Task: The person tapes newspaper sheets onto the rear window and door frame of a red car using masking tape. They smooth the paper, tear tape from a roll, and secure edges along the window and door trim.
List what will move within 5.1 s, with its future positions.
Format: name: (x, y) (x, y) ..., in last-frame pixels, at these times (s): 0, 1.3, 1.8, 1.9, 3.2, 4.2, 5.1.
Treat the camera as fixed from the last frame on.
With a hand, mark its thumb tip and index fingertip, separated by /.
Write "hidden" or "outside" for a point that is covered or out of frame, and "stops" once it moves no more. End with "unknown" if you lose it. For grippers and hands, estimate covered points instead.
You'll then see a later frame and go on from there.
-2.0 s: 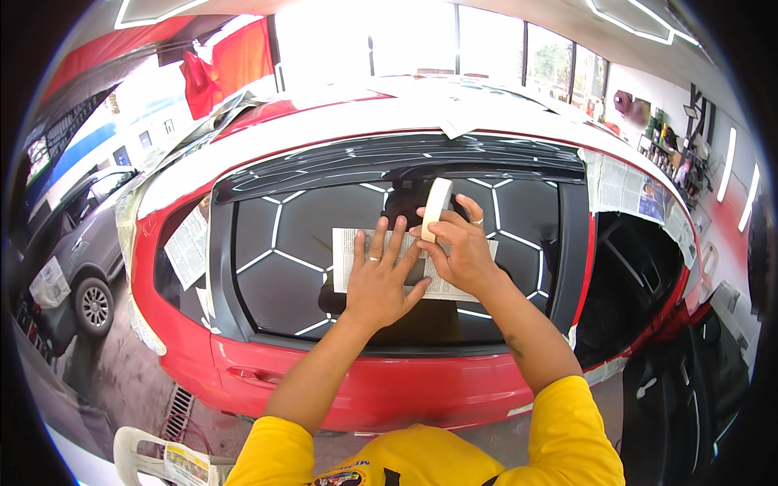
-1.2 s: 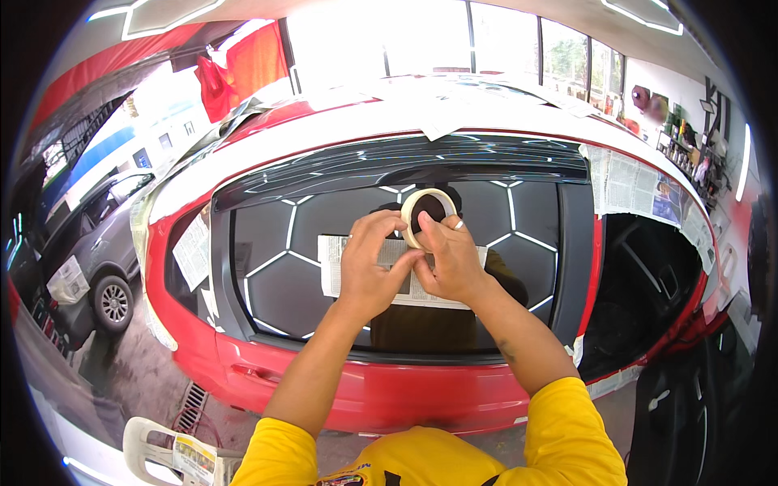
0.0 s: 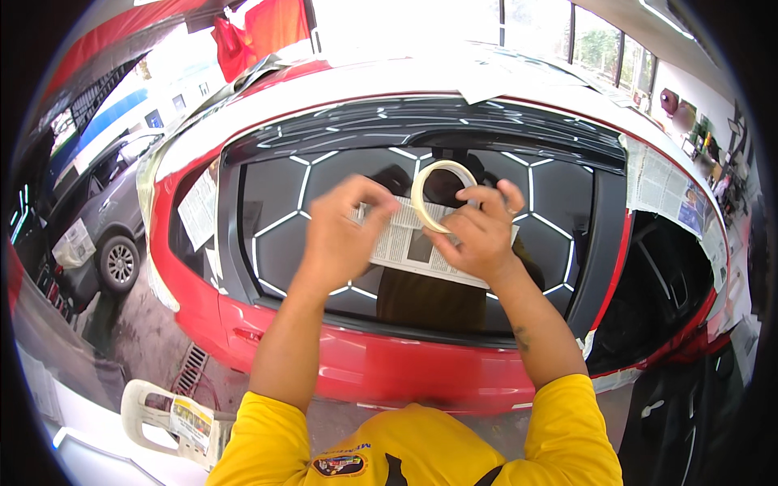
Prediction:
roll of cream masking tape: (444, 196) (450, 208) (526, 240) (549, 251) hidden (548, 332) (533, 258)
newspaper sheet with headline: (419, 243) (408, 232) (427, 234) (428, 233) (425, 231) (422, 230) (437, 160)
left hand: (384, 202)/(372, 197) (340, 175)/(326, 178) (395, 215)/(347, 170) (395, 214)/(346, 169) (514, 270)/(524, 218) (377, 257)/(386, 243) (432, 241)/(423, 190)
right hand: (439, 223)/(450, 225) (465, 220)/(469, 215) (532, 253)/(530, 215) (547, 258)/(542, 223) (558, 257)/(546, 234) (473, 332)/(497, 289) (481, 240)/(482, 209)

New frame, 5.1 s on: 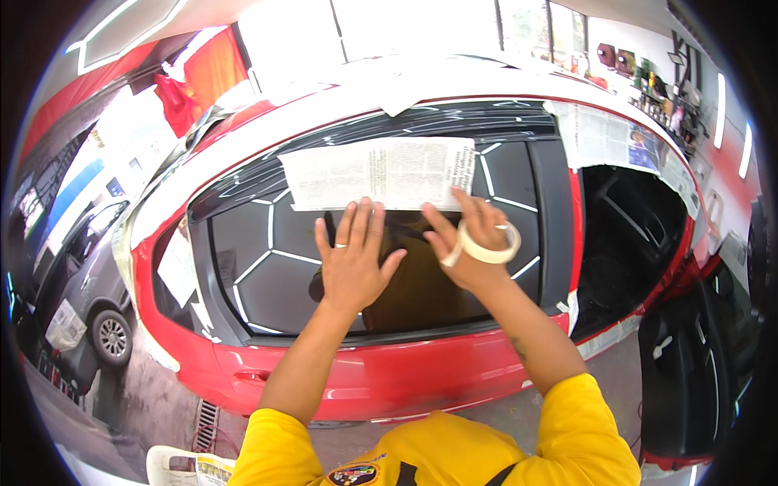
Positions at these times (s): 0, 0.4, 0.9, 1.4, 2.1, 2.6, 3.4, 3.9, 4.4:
roll of cream masking tape: (490, 241) (532, 254) (505, 341) (519, 451) outside outside hidden hidden hidden
newspaper sheet with headline: (379, 174) (384, 182) (380, 172) (408, 420) outside outside hidden hidden hidden
left hand: (394, 249)/(373, 204) (296, 221)/(302, 207) (292, 213)/(294, 202) (328, 402)/(339, 412) outside (670, 480)/(673, 481) unknown
right hand: (438, 236)/(430, 208) (477, 251)/(478, 223) (446, 323)/(450, 298) (386, 443)/(433, 438) outside outside unknown

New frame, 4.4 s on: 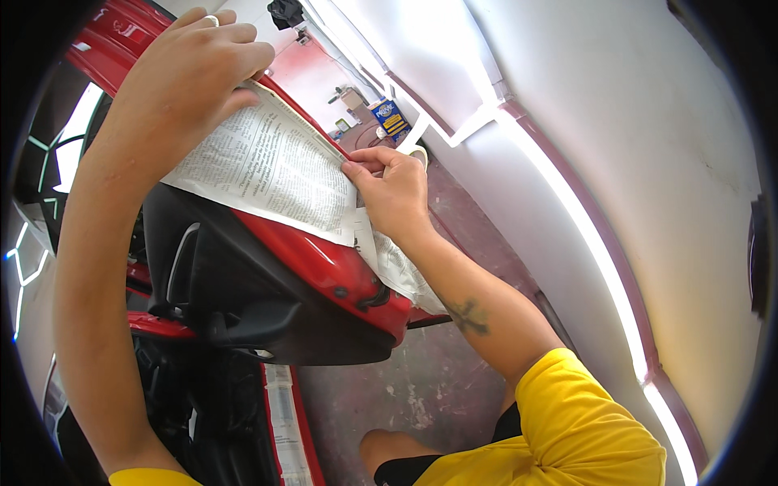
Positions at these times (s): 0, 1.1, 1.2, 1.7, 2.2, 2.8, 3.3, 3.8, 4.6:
roll of cream masking tape: (415, 157) (394, 114) (391, 113) (383, 94) (377, 78) (361, 60) (348, 45) (325, 22) (324, 17)
newspaper sheet with headline: (270, 164) (279, 167) (279, 162) (259, 134) (256, 135) (251, 124) (268, 112) (273, 106) (278, 109)
left hand: (245, 91)/(245, 66) (262, 85)/(253, 60) (265, 83)/(257, 59) (216, 54)/(209, 31) (214, 59)/(194, 49) (199, 54)/(196, 39) (202, 50)/(198, 43) (203, 54)/(200, 45) (196, 48)/(175, 56)
right hand: (346, 166)/(351, 163) (318, 136)/(324, 137) (315, 135)/(324, 140) (317, 133)/(311, 118) (298, 123)/(301, 111) (295, 115)/(294, 111) (263, 90)/(273, 86) (237, 74)/(249, 71) (238, 69)/(254, 71)

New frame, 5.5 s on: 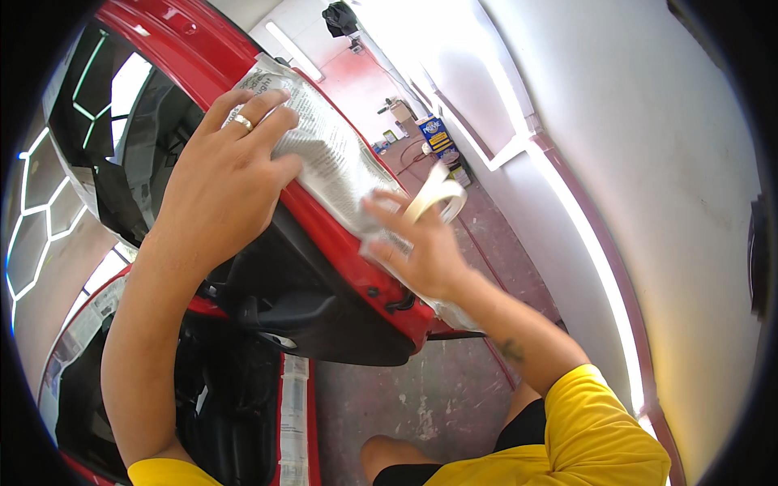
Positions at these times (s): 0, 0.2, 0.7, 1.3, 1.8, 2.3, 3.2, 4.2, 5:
roll of cream masking tape: (438, 203) (434, 251) (449, 314) (477, 311) (485, 266) (471, 227) (437, 186) (443, 199) (442, 196)
strip of masking tape: hidden hidden hidden (426, 328) (439, 257) (428, 238) (393, 221) (378, 233) (380, 230)
left hand: (279, 168)/(297, 147) (342, 187)/(353, 161) (411, 318)/(413, 284) (389, 342)/(385, 343) (406, 282)/(394, 291) (411, 260)/(398, 266) (381, 254)/(377, 263) (372, 263)/(360, 261) (369, 254)/(364, 256)
right hand: (378, 237)/(378, 194) (367, 296)/(368, 249) (439, 349)/(439, 298) (485, 280)/(486, 263) (456, 269)/(458, 250) (435, 228)/(435, 222) (390, 212)/(391, 182) (382, 217)/(383, 204) (383, 217)/(382, 203)

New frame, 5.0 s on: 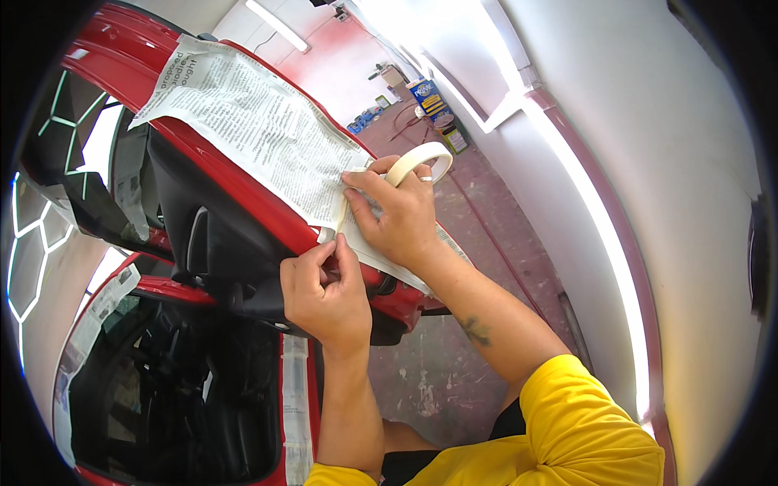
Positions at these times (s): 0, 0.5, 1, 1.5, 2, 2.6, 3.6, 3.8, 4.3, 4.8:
roll of cream masking tape: (419, 166) (430, 165) (431, 158) (432, 152) (408, 88) (409, 211) (406, 295) (405, 296) (396, 334) (435, 243)
strip of masking tape: (340, 214) (337, 220) (345, 195) (342, 213) (342, 213) hidden hidden hidden hidden hidden
left hand: (337, 240)/(329, 243) (326, 250)/(286, 248) (374, 263)/(362, 219) (385, 291)/(380, 248) (212, 250)/(190, 211) (193, 158)/(187, 149) (385, 327)/(374, 294) (371, 316)/(368, 306) (366, 335)/(354, 330) (335, 299)/(312, 300)
right hand: (352, 195)/(348, 180) (350, 189)/(378, 149) (360, 160)/(367, 166) (363, 161)/(369, 155) (313, 95)/(331, 64) (395, 213)/(441, 131) (421, 336)/(377, 275) (416, 346)/(349, 305) (409, 323)/(385, 290) (369, 279)/(367, 263)

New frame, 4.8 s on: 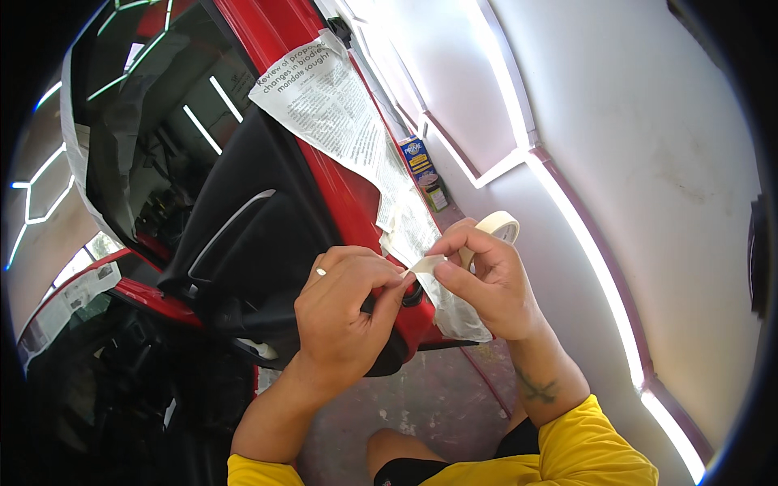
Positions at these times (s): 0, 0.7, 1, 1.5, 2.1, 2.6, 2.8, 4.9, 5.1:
roll of cream masking tape: (491, 236) (410, 172) (408, 183) (405, 202) (432, 218) (427, 206) (432, 210) (447, 82) (450, 79)
short piece of masking tape: (424, 265) (351, 175) (355, 177) (367, 182) (348, 193) (342, 184) (347, 180) hidden hidden
left hand: (403, 282)/(395, 274) (338, 186)/(330, 180) (320, 183)/(311, 171) (343, 190)/(338, 174) (336, 177)/(336, 172) (324, 176)/(334, 167) (335, 184)/(342, 171) unknown
right hand: (439, 263)/(433, 254) (361, 178)/(376, 134) (371, 174)/(368, 174) (392, 176)/(385, 177) (356, 191)/(361, 196) (350, 186)/(368, 202) (350, 185)/(373, 209) (394, 106)/(393, 116) (389, 106)/(391, 110)

